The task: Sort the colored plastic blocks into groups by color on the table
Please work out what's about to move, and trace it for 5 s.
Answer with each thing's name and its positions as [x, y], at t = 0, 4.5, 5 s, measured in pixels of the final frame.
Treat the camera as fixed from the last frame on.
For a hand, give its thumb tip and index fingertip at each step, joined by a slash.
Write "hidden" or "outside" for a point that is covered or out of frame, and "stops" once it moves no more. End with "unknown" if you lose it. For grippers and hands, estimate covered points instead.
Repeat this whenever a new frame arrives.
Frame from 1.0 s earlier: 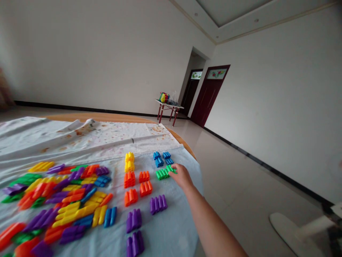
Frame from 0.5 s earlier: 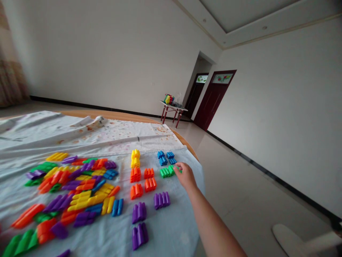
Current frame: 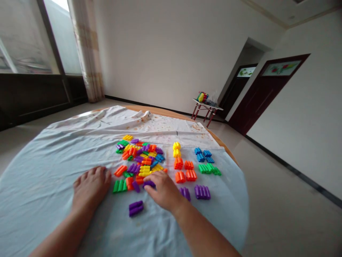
wide green block: [120, 186] [206, 166] [204, 165]
right hand: [145, 187]/[143, 183] [216, 170]/[207, 162] [205, 164]/[200, 159]

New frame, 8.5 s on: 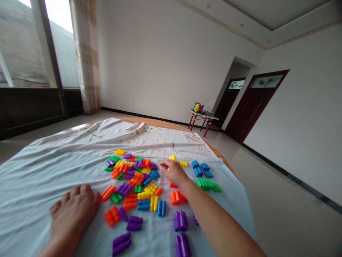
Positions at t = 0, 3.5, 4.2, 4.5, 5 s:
orange ridged block: [130, 202] [130, 202] [129, 203] [126, 211] [123, 211]
right hand: [162, 168]/[160, 165] [178, 201]/[175, 190] [130, 208]/[129, 201] [129, 214]/[123, 211] [122, 221]/[127, 210]

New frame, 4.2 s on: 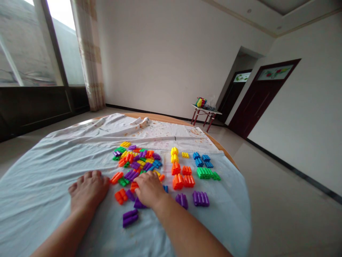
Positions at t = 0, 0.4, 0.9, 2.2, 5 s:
orange ridged block: [134, 187] [132, 193] [129, 194] [186, 168] [188, 169]
large purple block: [130, 218] [130, 218] [130, 218] [130, 218] [201, 196]
right hand: [135, 191]/[134, 185] [134, 196]/[129, 194] [128, 201]/[132, 192] [192, 169]/[187, 161] [207, 202]/[197, 187]

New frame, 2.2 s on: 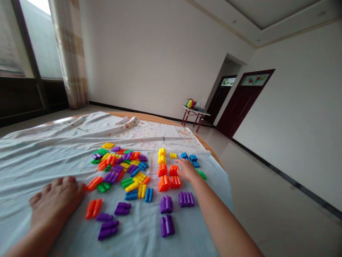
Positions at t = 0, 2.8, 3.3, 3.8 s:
large purple block: [108, 229] [188, 197] stops
purple ridged block: [123, 208] [123, 208] [123, 208] [120, 215]
right hand: [180, 169]/[175, 161] [194, 203]/[184, 188] [130, 220]/[123, 206] [123, 218]/[113, 210]

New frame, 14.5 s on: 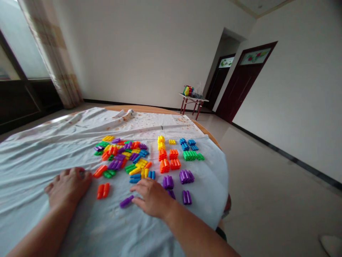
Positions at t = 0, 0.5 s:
right hand: [132, 202]/[129, 192] [176, 191]/[172, 189]

